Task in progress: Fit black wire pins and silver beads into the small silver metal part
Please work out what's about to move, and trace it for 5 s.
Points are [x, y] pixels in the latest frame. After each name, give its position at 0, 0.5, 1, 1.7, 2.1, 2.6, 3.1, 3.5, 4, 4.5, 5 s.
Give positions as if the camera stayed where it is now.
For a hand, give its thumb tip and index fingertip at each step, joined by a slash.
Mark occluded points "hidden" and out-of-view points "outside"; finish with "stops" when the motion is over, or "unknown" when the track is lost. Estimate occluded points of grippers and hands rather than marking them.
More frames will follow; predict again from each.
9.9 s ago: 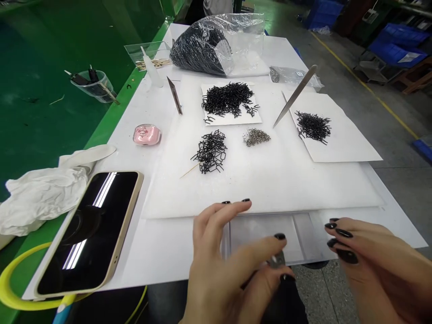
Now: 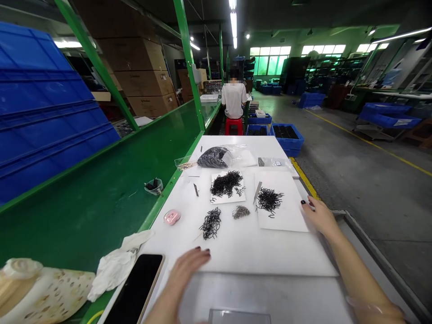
clear plastic box: [240, 318] [241, 297] [239, 301] [237, 290] stops
left hand: [203, 275]/[202, 257] [223, 310]/[222, 274] [227, 294]/[226, 260] [242, 222]/[239, 214] [239, 216]/[236, 209] [230, 215]/[227, 209] [225, 216]/[222, 210] [220, 219]/[217, 215] [221, 221]/[219, 219] [215, 217]/[212, 210] [217, 224]/[214, 214]

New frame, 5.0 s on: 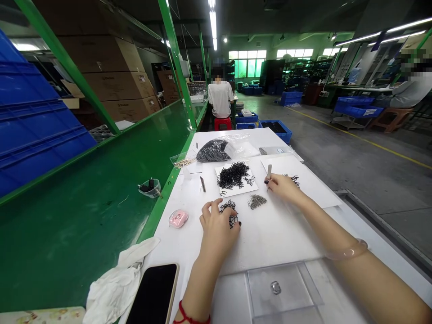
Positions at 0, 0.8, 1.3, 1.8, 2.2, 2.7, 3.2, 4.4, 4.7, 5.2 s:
long steel tweezers: [269, 175] [280, 191] [287, 195] [282, 192] [283, 193] [293, 233] [295, 246] [293, 227] [289, 195] [285, 195]
black wire pin: hidden hidden [255, 222] [259, 230] [265, 230] [264, 228] [268, 228] [266, 227] [255, 224] [255, 225]
left hand: [235, 215]/[229, 205] [245, 221]/[242, 214] [255, 220]/[251, 221] [257, 235]/[257, 233] [265, 235]/[266, 235] [266, 233]/[265, 236] [266, 233]/[268, 238] [269, 231]/[266, 237] [257, 225]/[256, 228] [259, 224]/[257, 228]
right hand: [263, 180]/[263, 178] [274, 201]/[273, 201] [276, 205]/[276, 205] [269, 196]/[269, 195] [270, 196]/[271, 196] [292, 263]/[287, 260] [292, 268]/[287, 273] [279, 258]/[276, 247] [273, 204]/[272, 203] [271, 197]/[270, 196]

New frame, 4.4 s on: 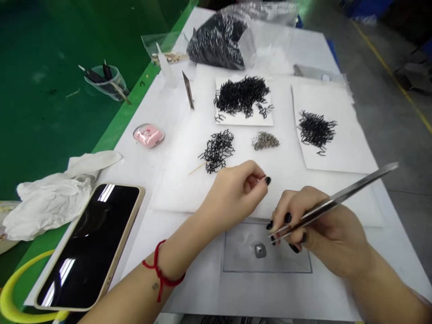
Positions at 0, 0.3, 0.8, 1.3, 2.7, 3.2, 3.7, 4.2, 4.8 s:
long steel tweezers: [334, 201] [330, 144] [312, 143] [337, 230] [306, 245] [308, 245] [315, 244] [349, 156] [333, 150]
black wire pin: [263, 178] [249, 171] [249, 172] [258, 171] stops
left hand: [266, 183]/[259, 189] [252, 172]/[248, 175] [256, 172]/[250, 176] [264, 173]/[256, 183] [255, 174]/[256, 183] [256, 173]/[257, 182] [254, 176]/[255, 182] stops
right hand: [275, 228]/[271, 206] [288, 151]/[285, 150] [284, 141]/[282, 141] [297, 251]/[295, 249] [292, 255]/[283, 250] [289, 262]/[283, 249] [297, 265]/[290, 257] [297, 158]/[302, 154] [292, 147]/[295, 146]

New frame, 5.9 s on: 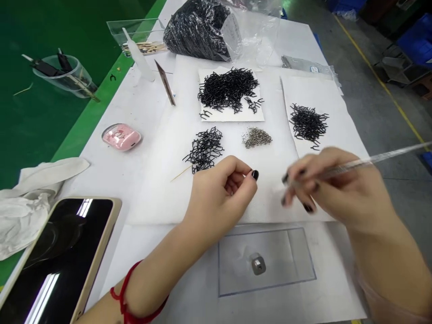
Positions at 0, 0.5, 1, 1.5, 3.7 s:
long steel tweezers: [354, 165] [325, 247] [320, 243] [321, 242] [343, 172]
left hand: [248, 178]/[249, 187] [248, 182]/[252, 186] [247, 180]/[252, 186] [247, 181]/[252, 187] [275, 232]/[298, 247]
right hand: [298, 182]/[305, 182] [292, 258]/[292, 284] [298, 256]/[290, 275] [288, 257]/[290, 272] [303, 237]/[284, 227]

